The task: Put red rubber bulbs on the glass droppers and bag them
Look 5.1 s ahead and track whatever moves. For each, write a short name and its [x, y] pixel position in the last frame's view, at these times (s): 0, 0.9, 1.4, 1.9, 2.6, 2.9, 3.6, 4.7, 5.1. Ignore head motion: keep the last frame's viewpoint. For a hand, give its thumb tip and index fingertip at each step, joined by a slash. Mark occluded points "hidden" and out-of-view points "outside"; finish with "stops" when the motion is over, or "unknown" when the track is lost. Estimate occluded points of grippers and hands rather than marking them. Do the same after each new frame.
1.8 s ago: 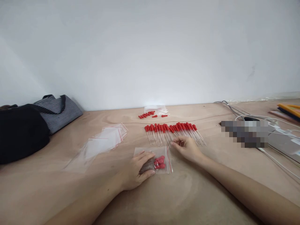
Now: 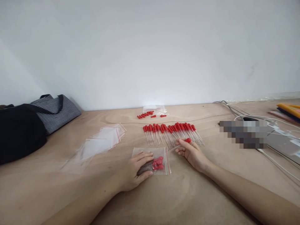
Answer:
glass dropper with red bulb: [180, 146] [163, 154] [154, 155] [151, 159] [151, 159] hidden hidden hidden hidden
glass dropper with red bulb: hidden hidden hidden hidden hidden [162, 134] [184, 148] [171, 153] [162, 155]
right hand: [180, 141]/[180, 141] [171, 151]/[170, 148] [163, 151]/[165, 147] [162, 154]/[161, 147] [167, 143]/[165, 143] [161, 136]/[161, 138] [172, 155]/[176, 153] [174, 154]/[174, 153] [169, 155]/[169, 154]

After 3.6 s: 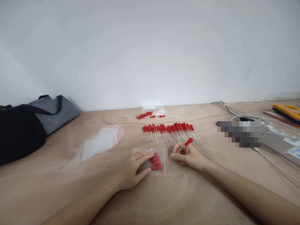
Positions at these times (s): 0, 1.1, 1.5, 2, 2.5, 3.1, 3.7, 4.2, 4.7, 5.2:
clear zip bag: [150, 162] [151, 163] [152, 164] [153, 164] [152, 166] [153, 168] [151, 164] [151, 168] [148, 166] [146, 164]
glass dropper with red bulb: [183, 148] [170, 152] [161, 155] [156, 155] [154, 158] hidden hidden hidden hidden hidden
left hand: [149, 170]/[154, 156] [149, 172]/[154, 157] [149, 174]/[155, 159] [150, 175]/[156, 159] [151, 178]/[156, 157] [151, 178]/[156, 158] [149, 177]/[157, 163] [148, 180]/[155, 162] [147, 178]/[152, 163] [141, 171]/[138, 142]
right hand: [171, 155]/[175, 153] [173, 154]/[173, 152] [168, 154]/[168, 153] [163, 151]/[163, 148] [162, 158]/[161, 155] [164, 158]/[169, 158] [165, 155]/[163, 158] [166, 159]/[166, 160] [163, 156]/[163, 158] [164, 158]/[162, 156]

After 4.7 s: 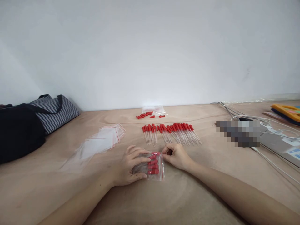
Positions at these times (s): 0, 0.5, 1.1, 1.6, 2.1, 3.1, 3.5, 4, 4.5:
clear zip bag: [148, 166] [146, 163] [141, 155] [139, 156] [138, 154] [135, 163] [136, 150] [137, 146] [136, 146]
left hand: [147, 177]/[152, 162] [140, 170]/[138, 142] [143, 174]/[146, 159] [141, 157]/[145, 151] [142, 159]/[145, 151] [130, 168]/[135, 159] [127, 167]/[131, 168] [129, 158]/[133, 159] [132, 157]/[135, 155]
right hand: [163, 156]/[163, 157] [163, 157]/[161, 155] [156, 167]/[149, 159] [152, 175]/[149, 160] [147, 175]/[145, 155] [152, 175]/[147, 172] [149, 158]/[148, 161] [149, 152]/[153, 156] [147, 150]/[151, 154]

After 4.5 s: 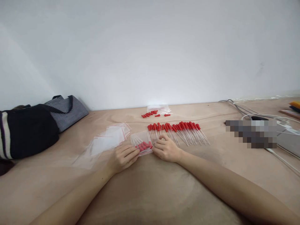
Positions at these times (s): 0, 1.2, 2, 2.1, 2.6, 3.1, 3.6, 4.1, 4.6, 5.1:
clear zip bag: [142, 144] [139, 143] [140, 142] [140, 142] [139, 142] [139, 140] [144, 142] [144, 143] [146, 150] [151, 159]
left hand: [138, 155]/[141, 153] [141, 153]/[144, 153] [136, 153]/[139, 154] [136, 153]/[139, 154] [135, 152]/[138, 153] [129, 152]/[131, 153] [143, 158]/[147, 152] [141, 130]/[141, 128] [143, 137]/[138, 137] [143, 139]/[140, 142]
right hand: [153, 149]/[156, 152] [147, 150]/[149, 152] [145, 149]/[147, 151] [144, 149]/[147, 152] [145, 149]/[147, 152] [148, 145]/[153, 148] [161, 155]/[165, 157] [159, 152]/[162, 152] [158, 152]/[159, 143] [160, 151]/[155, 149]

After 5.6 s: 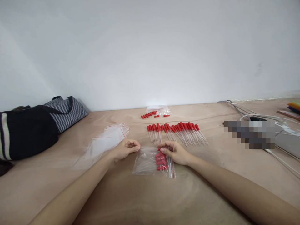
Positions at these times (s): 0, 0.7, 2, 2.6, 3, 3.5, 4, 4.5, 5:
clear zip bag: [154, 162] [146, 162] [139, 136] [137, 127] stops
clear zip bag: hidden hidden [85, 159] [82, 159] [80, 158] [151, 163] stops
left hand: [142, 149]/[139, 150] [140, 146]/[138, 139] [130, 146]/[141, 140] [114, 145]/[105, 143] [95, 149]/[98, 152] [164, 175]/[164, 175] [165, 175]/[164, 151] [164, 176]/[164, 150] [163, 177]/[161, 147]
right hand: [159, 150]/[157, 148] [159, 150]/[156, 145] [164, 159]/[161, 160] [176, 158]/[174, 160] [175, 157]/[172, 160] [173, 162]/[171, 163] [172, 164]/[168, 162] [174, 168]/[167, 169] [174, 190]/[157, 167]

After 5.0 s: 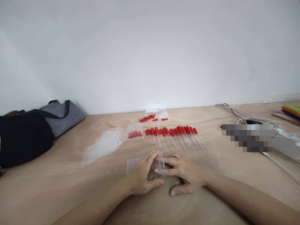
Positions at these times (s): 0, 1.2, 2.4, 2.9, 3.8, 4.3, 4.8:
clear zip bag: [148, 167] [148, 167] [155, 166] [159, 167] [157, 173] stops
glass dropper with red bulb: hidden [157, 136] [164, 164] [158, 170] [157, 175] stops
glass dropper with red bulb: hidden hidden hidden [157, 137] [157, 137] [157, 136] [190, 150]
left hand: [162, 183]/[160, 152] [155, 180]/[156, 153] [162, 178]/[162, 153] [161, 181]/[160, 154] [150, 184]/[155, 167] stops
right hand: [173, 198]/[156, 174] [157, 134]/[157, 128] [169, 166]/[173, 160] [169, 168]/[164, 168] [152, 129]/[154, 127] [155, 126]/[155, 127] [193, 138]/[193, 141]

